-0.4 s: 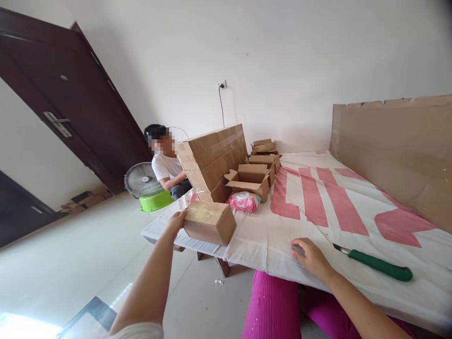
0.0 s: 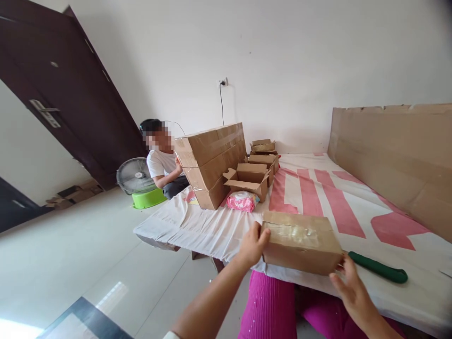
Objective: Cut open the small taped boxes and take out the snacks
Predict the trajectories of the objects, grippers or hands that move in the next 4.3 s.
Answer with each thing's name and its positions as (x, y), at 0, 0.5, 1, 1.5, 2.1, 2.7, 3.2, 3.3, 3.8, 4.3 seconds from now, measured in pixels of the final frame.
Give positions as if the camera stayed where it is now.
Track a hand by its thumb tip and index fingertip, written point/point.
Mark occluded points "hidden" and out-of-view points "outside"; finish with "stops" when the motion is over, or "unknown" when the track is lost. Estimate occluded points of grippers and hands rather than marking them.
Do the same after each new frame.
small taped cardboard box with tabbed flaps: (300, 243) (320, 247) (317, 242) (317, 247) (318, 247) (319, 245) (320, 244) (320, 245) (323, 246) (321, 251)
green utility knife: (374, 267) (362, 240) (352, 218) (306, 224) (323, 234) (357, 242) (381, 235) (379, 248) hidden hidden
left hand: (267, 230)/(262, 236) (281, 233)/(284, 223) (281, 232)/(283, 226) (280, 232)/(281, 226) (281, 233)/(285, 225) (281, 234)/(284, 225) (281, 233)/(284, 225) (280, 234)/(283, 225) (284, 245)/(282, 237) (270, 249)/(270, 242)
right hand: (333, 275)/(334, 249) (367, 270)/(360, 256) (365, 226)/(351, 213) (312, 229)/(301, 224) (335, 237)/(322, 231) (365, 243)/(353, 243) (382, 239)/(372, 227) (375, 249)/(369, 237) (369, 272)/(363, 251) (358, 291)/(366, 271)

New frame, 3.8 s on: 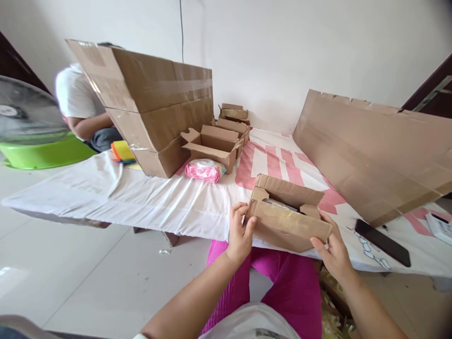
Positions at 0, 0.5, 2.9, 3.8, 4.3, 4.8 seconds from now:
small taped cardboard box with tabbed flaps: (290, 217) (282, 220) (288, 220) (288, 220) (288, 219) (271, 211)
white Super Meal snack packet: hidden (283, 213) (279, 212) (279, 212) (279, 212) (257, 201)
left hand: (252, 217)/(251, 209) (235, 221)/(236, 214) (267, 282)/(268, 276) (262, 300)/(269, 299) (228, 212)/(230, 201) unknown
right hand: (317, 234)/(315, 218) (305, 248)/(316, 233) unknown

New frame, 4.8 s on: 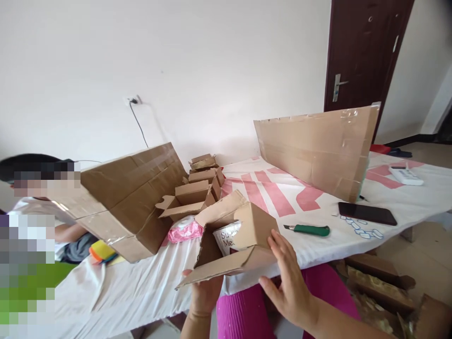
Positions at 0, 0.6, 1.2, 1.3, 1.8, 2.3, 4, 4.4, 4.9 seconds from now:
small taped cardboard box with tabbed flaps: (233, 242) (246, 246) (251, 240) (253, 240) (257, 243) (255, 242) (230, 239) (210, 235) (209, 241)
white Super Meal snack packet: (228, 237) (251, 236) (251, 236) (251, 236) (251, 236) (251, 236) hidden (294, 231) (294, 233)
right hand: (264, 275)/(271, 239) (275, 239)/(264, 226) (254, 252)/(258, 227) (258, 241)/(263, 215) (262, 230)/(263, 214) (262, 239)/(254, 223) unknown

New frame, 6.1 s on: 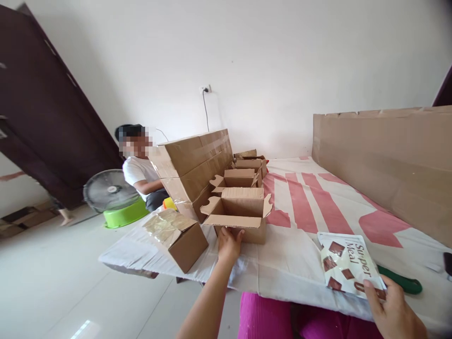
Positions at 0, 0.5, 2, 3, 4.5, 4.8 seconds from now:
white Super Meal snack packet: (348, 264) (349, 262) (299, 245) (299, 197) (232, 230) (232, 230)
left hand: (239, 230)/(231, 229) (241, 239)/(239, 236) (284, 249)/(276, 241) unknown
right hand: (365, 281)/(374, 278) (366, 279)/(374, 278) (315, 269)/(317, 254) (310, 205)/(311, 203) (271, 255)/(268, 256) (271, 255)/(268, 257)

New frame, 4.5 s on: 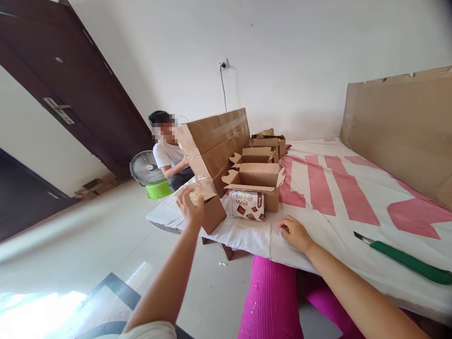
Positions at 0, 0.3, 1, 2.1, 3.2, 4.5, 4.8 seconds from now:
green utility knife: (404, 259) (404, 259) (404, 259) (374, 213) hidden (342, 234) (341, 232)
small taped cardboard box: (209, 210) (203, 208) (277, 246) (342, 253) (339, 255) (340, 252) (341, 249)
left hand: (202, 197)/(195, 191) (192, 192)/(181, 189) (243, 238)/(233, 223) (295, 258)/(297, 242) (294, 258)/(297, 243) (297, 254)/(298, 238) (297, 253)/(300, 237)
right hand: (283, 229)/(280, 231) (283, 229)/(280, 231) (317, 303)/(324, 246) (400, 226)/(389, 207) unknown

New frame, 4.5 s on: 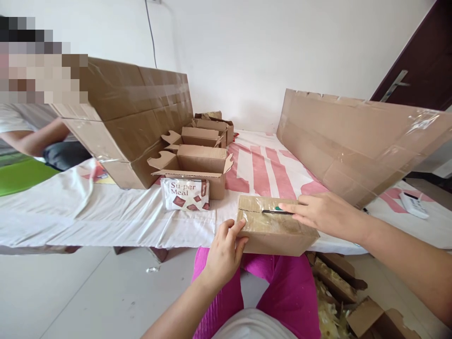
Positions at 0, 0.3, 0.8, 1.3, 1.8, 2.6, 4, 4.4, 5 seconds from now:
green utility knife: (281, 211) (280, 210) (278, 208) (284, 209) (314, 210) hidden (316, 224) stops
small taped cardboard box: (275, 226) (276, 223) (276, 223) (277, 223) (277, 222) (279, 224) (260, 235) (253, 242) (260, 253)
yellow snack pack: hidden hidden hidden hidden hidden hidden (260, 218) (252, 230) (258, 222)
left hand: (241, 237)/(243, 221) (242, 236)/(245, 221) (243, 236)/(246, 220) (244, 235)/(247, 220) (243, 234)/(246, 219) (241, 236)/(246, 220) (234, 243)/(228, 222) unknown

